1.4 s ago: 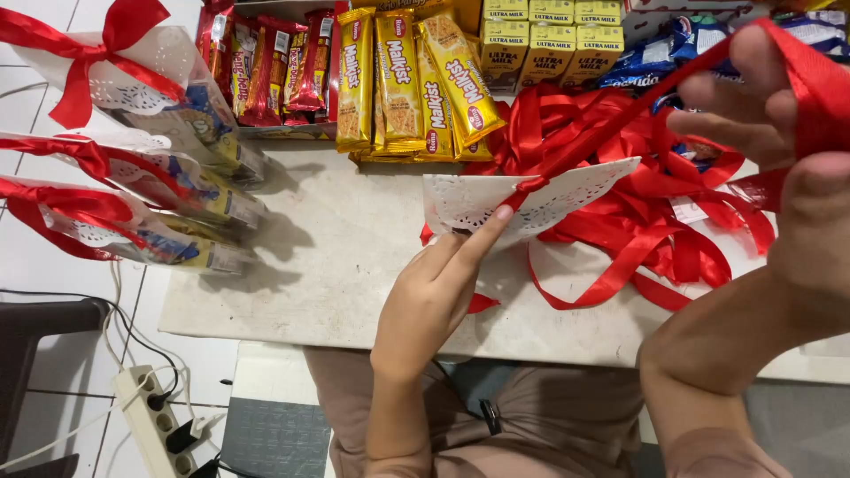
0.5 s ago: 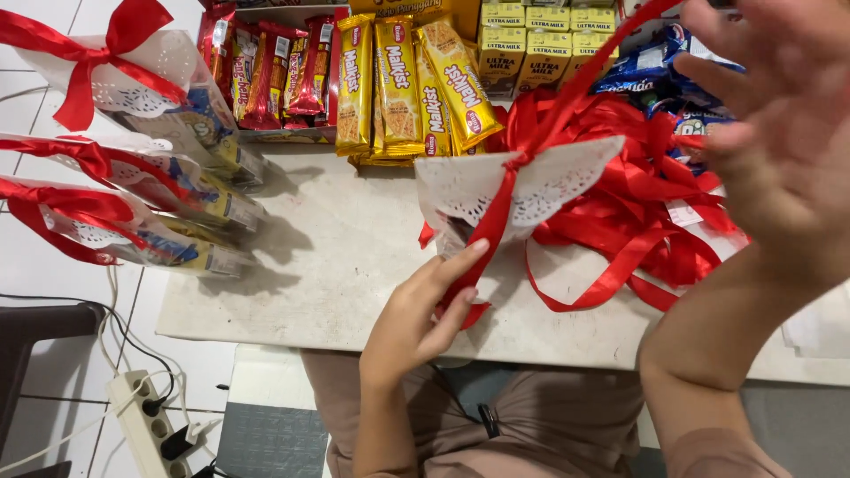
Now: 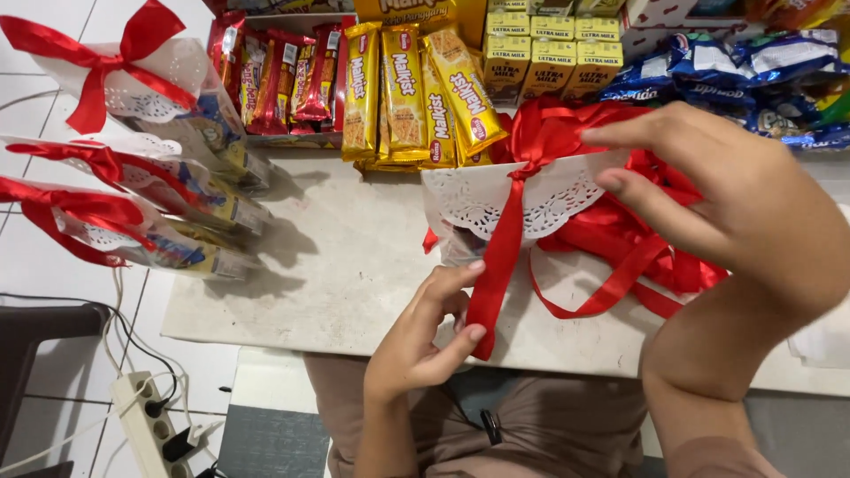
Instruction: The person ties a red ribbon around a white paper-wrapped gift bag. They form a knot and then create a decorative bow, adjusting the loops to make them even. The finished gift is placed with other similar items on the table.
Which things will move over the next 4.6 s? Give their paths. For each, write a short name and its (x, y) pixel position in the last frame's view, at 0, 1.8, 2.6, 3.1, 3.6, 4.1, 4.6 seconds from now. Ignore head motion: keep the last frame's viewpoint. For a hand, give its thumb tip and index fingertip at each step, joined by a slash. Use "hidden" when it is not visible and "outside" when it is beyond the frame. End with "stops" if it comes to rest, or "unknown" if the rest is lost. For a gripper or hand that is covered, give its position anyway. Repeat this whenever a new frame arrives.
red satin ribbon: (521, 179) (515, 224) (517, 205) (523, 239) (519, 230) (517, 223) (518, 214)
left hand: (478, 326)/(481, 269) (468, 400)/(473, 336) (483, 398)/(516, 358) (503, 391)/(538, 349) (504, 333)/(523, 288) (466, 340)/(499, 281) (483, 345)/(490, 276)
right hand: (616, 182)/(590, 141) (750, 241)/(755, 162) (615, 110)/(593, 76) (576, 287)/(525, 213) (557, 263)/(525, 241) (542, 266)/(540, 231) (543, 244)/(527, 211)

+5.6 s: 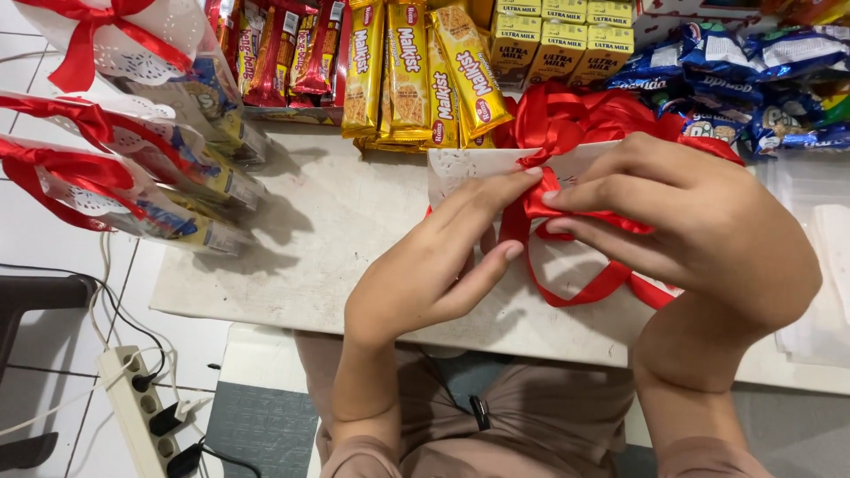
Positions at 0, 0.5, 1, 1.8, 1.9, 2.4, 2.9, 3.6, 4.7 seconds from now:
clear gift bag with white paper doily top: (502, 183) (503, 179) (504, 182) (512, 185) (513, 184) (513, 183) (505, 188) (508, 204) (508, 195)
red satin ribbon: (539, 194) (539, 193) (543, 195) (548, 202) (549, 203) (547, 199) (542, 204) (547, 246) (521, 231)
left hand: (520, 246)/(536, 181) (519, 262)/(530, 181) (515, 253)/(538, 180) (507, 242)/(539, 188) (509, 242)/(540, 189) (506, 240)/(536, 188) (493, 241)/(532, 194) (489, 269)/(528, 215) (489, 243)/(520, 202)
right hand: (564, 234)/(553, 200) (556, 216)/(552, 198) (559, 225)/(558, 203) (631, 200)/(620, 158) (643, 159)/(626, 121) (596, 175)/(589, 127) (629, 178)/(620, 132) (573, 342)/(550, 281) (500, 297)/(503, 286)

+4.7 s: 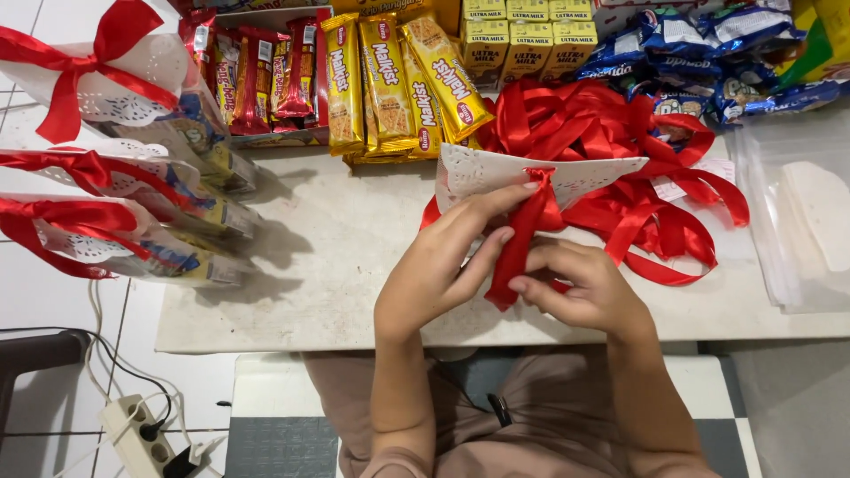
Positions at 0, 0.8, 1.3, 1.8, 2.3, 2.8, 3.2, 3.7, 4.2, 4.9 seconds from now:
clear gift bag with white paper doily top: (515, 186) (515, 189) (516, 190) (517, 192) (517, 192) (522, 163) (522, 164) (525, 177) (529, 177) (517, 175)
red satin ribbon: (530, 219) (532, 226) (547, 187) (539, 185) (545, 191) (552, 165) (553, 161) (563, 173) (567, 169) (552, 170)
left hand: (506, 233)/(530, 190) (503, 241)/(524, 204) (498, 258)/(507, 232) (496, 280)/(502, 269) (527, 267)/(535, 250) (532, 256)/(534, 215) (500, 244)/(545, 197) (481, 254)/(565, 202) (486, 272)/(544, 226) (460, 171)/(484, 127)
right hand: (516, 286)/(517, 275) (500, 302)/(478, 300) (639, 315)/(594, 291) (767, 55)/(655, 46) (591, 266)/(579, 246) (621, 215)/(560, 206) (618, 198)/(558, 182) (606, 217)/(569, 181) (625, 193)/(585, 174) (609, 198)/(566, 173)

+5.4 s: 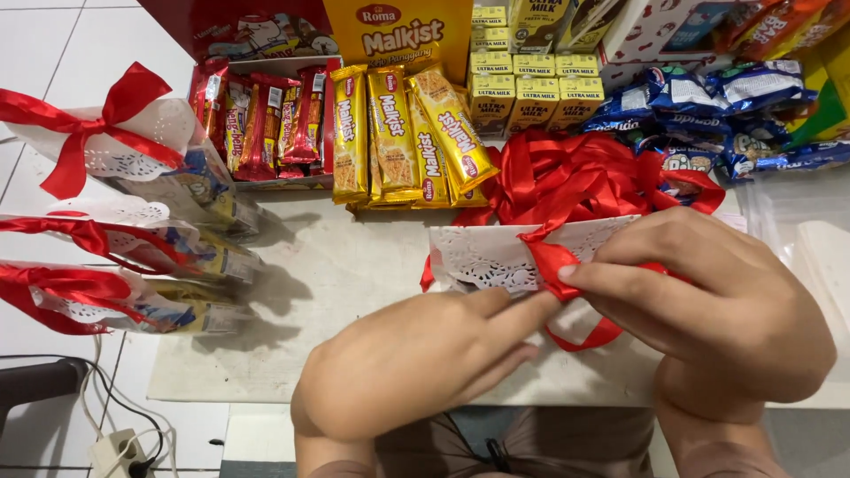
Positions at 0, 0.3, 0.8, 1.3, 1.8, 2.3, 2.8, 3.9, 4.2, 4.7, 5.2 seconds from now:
clear gift bag with white paper doily top: (515, 263) (510, 255) (513, 266) (518, 267) (519, 260) (536, 267) (559, 247) stops
red satin ribbon: (552, 263) (545, 265) (545, 263) (545, 280) (543, 296) (555, 286) (540, 273) (557, 272) (557, 272) (563, 267) (551, 280)
left hand: (524, 354)/(549, 304) (509, 330)/(526, 280) (515, 382)/(545, 341) (503, 331)/(551, 309) (512, 328)/(553, 273) (559, 318)/(546, 246) (512, 249)/(524, 243) (516, 247)/(529, 247) (535, 256)/(532, 248) (513, 246)/(529, 244) (518, 239)/(525, 246)
right hand: (602, 291)/(569, 270) (590, 303)/(562, 274) (615, 303)/(570, 287) (624, 321)/(575, 299) (613, 337)/(572, 314) (619, 329)/(589, 302) (614, 312)/(566, 307) (629, 219)/(605, 181) (596, 225)/(555, 200) (613, 314)/(608, 245) (618, 398)/(549, 354)

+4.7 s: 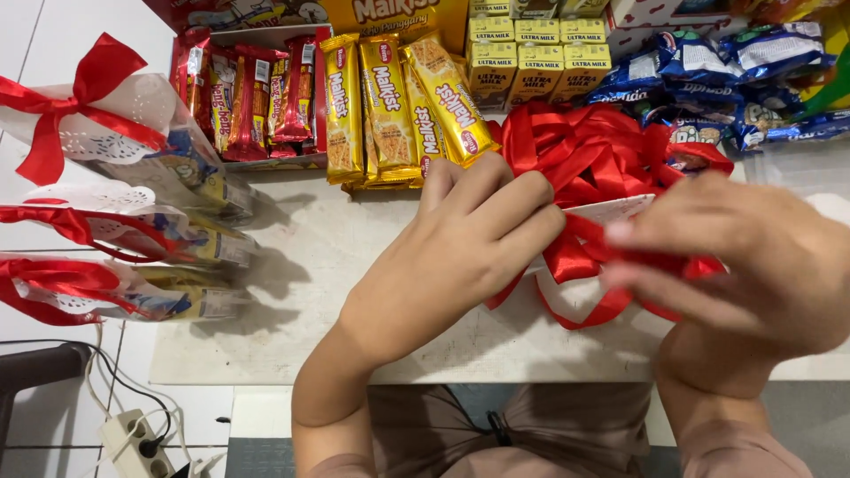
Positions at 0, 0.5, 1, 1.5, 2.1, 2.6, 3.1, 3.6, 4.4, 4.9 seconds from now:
clear gift bag with white paper doily top: (571, 226) (570, 224) (570, 226) (570, 223) (565, 216) (555, 220) (552, 221) (560, 219) stops
red satin ribbon: (571, 248) (557, 263) (562, 258) (571, 253) (568, 251) (565, 246) (561, 249) (569, 251) (568, 251) (554, 251)
left hand: (518, 227)/(535, 225) (523, 219)/(531, 227) (527, 230)/(529, 231) (527, 228)/(543, 231) (579, 274)/(541, 226) (528, 225)/(532, 220) (532, 233)/(534, 222) (534, 228)/(540, 223) (554, 278)/(549, 221) (524, 225)/(536, 219)
right hand: (622, 297)/(620, 226) (625, 381)/(555, 339) (586, 323)/(571, 301) (609, 264)/(582, 219) (584, 253)/(575, 217) (607, 230)/(580, 210) (593, 232)/(568, 221) (596, 245)/(575, 223) stops

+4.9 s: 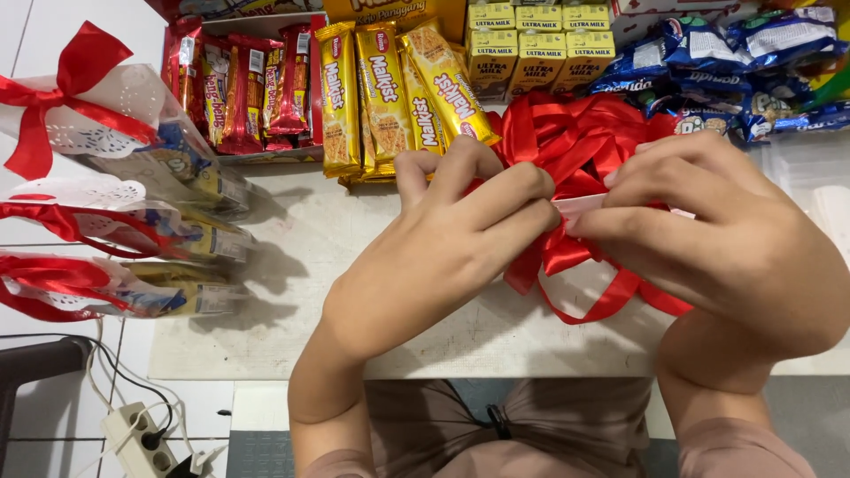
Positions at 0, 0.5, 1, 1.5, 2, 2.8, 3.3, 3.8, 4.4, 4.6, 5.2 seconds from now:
clear gift bag with white paper doily top: (566, 212) (565, 214) (565, 212) (565, 213) (546, 210) (563, 211) stops
left hand: (524, 220)/(536, 214) (518, 220)/(538, 211) (517, 220)/(530, 212) (524, 226)/(542, 213) (529, 246)/(536, 223) (540, 224)/(543, 212) (544, 224)/(535, 215) (538, 227)/(541, 214) (545, 229)/(534, 219) (540, 224)/(531, 224) (547, 237)/(529, 227)
right hand: (601, 244)/(582, 219) (599, 255)/(576, 233) (579, 234)/(585, 208) (579, 232)/(580, 216) (573, 230)/(571, 209) (576, 234)/(574, 210) (581, 230)/(579, 210) (589, 232)/(579, 212) (579, 234)/(575, 219) (583, 240)/(578, 226) (623, 250)/(581, 233)

